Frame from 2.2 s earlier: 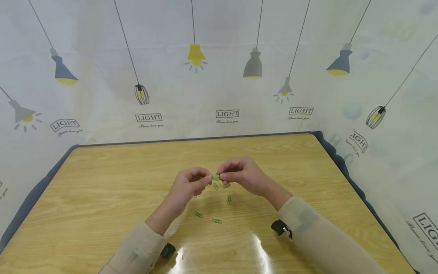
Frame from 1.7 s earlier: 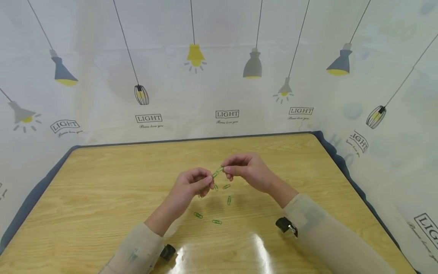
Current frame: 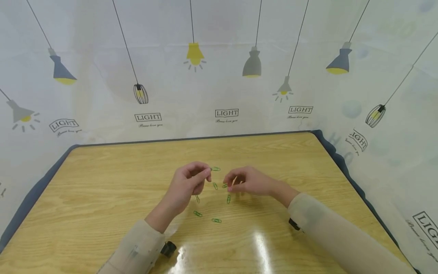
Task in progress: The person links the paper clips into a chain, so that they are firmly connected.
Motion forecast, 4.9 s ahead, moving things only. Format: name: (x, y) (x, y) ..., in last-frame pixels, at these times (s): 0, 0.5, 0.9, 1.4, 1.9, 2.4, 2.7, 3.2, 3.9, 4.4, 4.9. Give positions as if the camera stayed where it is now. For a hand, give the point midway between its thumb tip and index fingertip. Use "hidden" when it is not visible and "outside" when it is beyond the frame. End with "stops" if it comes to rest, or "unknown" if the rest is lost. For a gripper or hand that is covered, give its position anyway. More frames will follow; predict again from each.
green paper clip chain: (198, 199) (195, 201) (198, 203) (198, 204) (199, 204) (200, 204) (200, 203) (200, 203) (200, 205) (214, 191) (218, 187)
green paper clip: (229, 199) (228, 200) (230, 202) (231, 190) (228, 162) (221, 166) (221, 168) (222, 170) (227, 169) (220, 167) (219, 167)
left hand: (212, 169) (211, 169) (214, 172) (214, 171) (215, 171) (216, 170) (217, 170) (216, 170) (217, 172) (224, 172) (220, 165)
right hand: (226, 184) (229, 197) (230, 199) (232, 187) (230, 161) (224, 165) (224, 167) (226, 167) (229, 167) (224, 166) (221, 168)

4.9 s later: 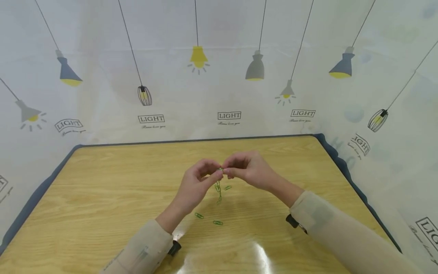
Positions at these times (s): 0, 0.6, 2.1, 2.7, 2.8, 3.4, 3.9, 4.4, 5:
green paper clip chain: (220, 189) (210, 192) (202, 188) (205, 194) stops
green paper clip: (222, 169) (219, 171) (211, 168) stops
green paper clip: (228, 188) (228, 188) (228, 188) (227, 189) (227, 189) (228, 189) (226, 176) (223, 161) (219, 163)
left hand: (222, 167) (217, 170) (209, 167) stops
right hand: (224, 170) (221, 171) (226, 183) (228, 184) (227, 185) (229, 184) (229, 180) (221, 161) (219, 161)

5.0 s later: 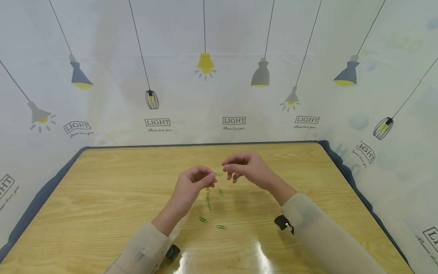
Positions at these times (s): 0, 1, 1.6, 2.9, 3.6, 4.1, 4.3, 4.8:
green paper clip: (224, 167) (219, 172) (222, 168) (213, 166) (211, 168) (212, 169) stops
green paper clip: (222, 227) (222, 227) (222, 227) (222, 227) (222, 227) (221, 230) (221, 228) (221, 201)
right hand: (224, 165) (222, 172) (225, 168) (217, 203) (222, 223) (223, 225) (223, 222) (222, 198)

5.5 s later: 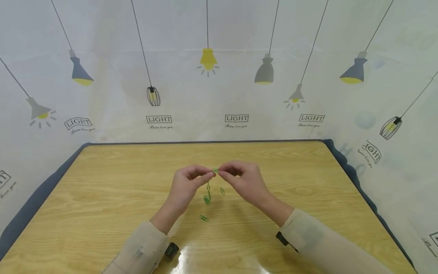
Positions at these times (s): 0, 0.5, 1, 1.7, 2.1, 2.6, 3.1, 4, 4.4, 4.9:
green paper clip: (222, 191) (222, 191) (222, 191) (222, 191) (222, 191) (223, 192) (225, 191) (224, 170) (230, 169) (229, 169)
right hand: (218, 171) (226, 168) (223, 170) (225, 166) (224, 180) (222, 187) (224, 188) (224, 169) (228, 165) (230, 168)

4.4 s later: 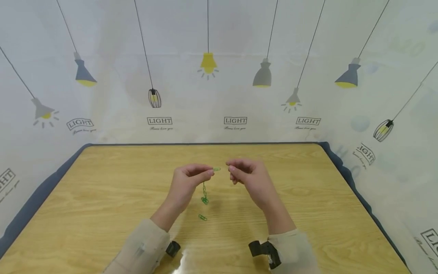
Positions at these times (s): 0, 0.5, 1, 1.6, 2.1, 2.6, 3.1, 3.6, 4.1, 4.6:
green paper clip chain: (205, 193) (203, 193) (205, 194) (207, 193) (209, 194) (210, 194) (210, 195) (210, 194) (220, 195) (216, 194)
left hand: (214, 168) (213, 169) (215, 169) (217, 169) (218, 170) (219, 172) stops

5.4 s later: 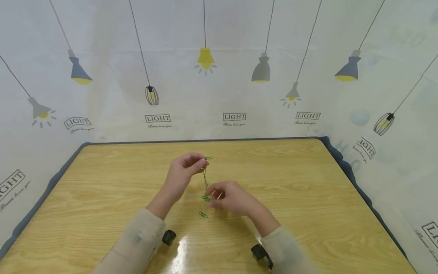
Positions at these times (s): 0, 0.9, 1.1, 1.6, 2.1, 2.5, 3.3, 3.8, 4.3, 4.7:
green paper clip: (203, 215) (204, 216) (202, 222) (207, 210) (219, 156) (215, 157) (214, 158) (220, 156) (223, 154) (227, 155)
left hand: (207, 159) (203, 157) (203, 157) (203, 159) (206, 160) (210, 160) (210, 159) (211, 160) (215, 162) (215, 166)
right hand: (208, 196) (205, 214) (207, 217) (208, 204) (219, 155) (218, 154) (218, 155) (223, 154) (226, 153) (230, 154)

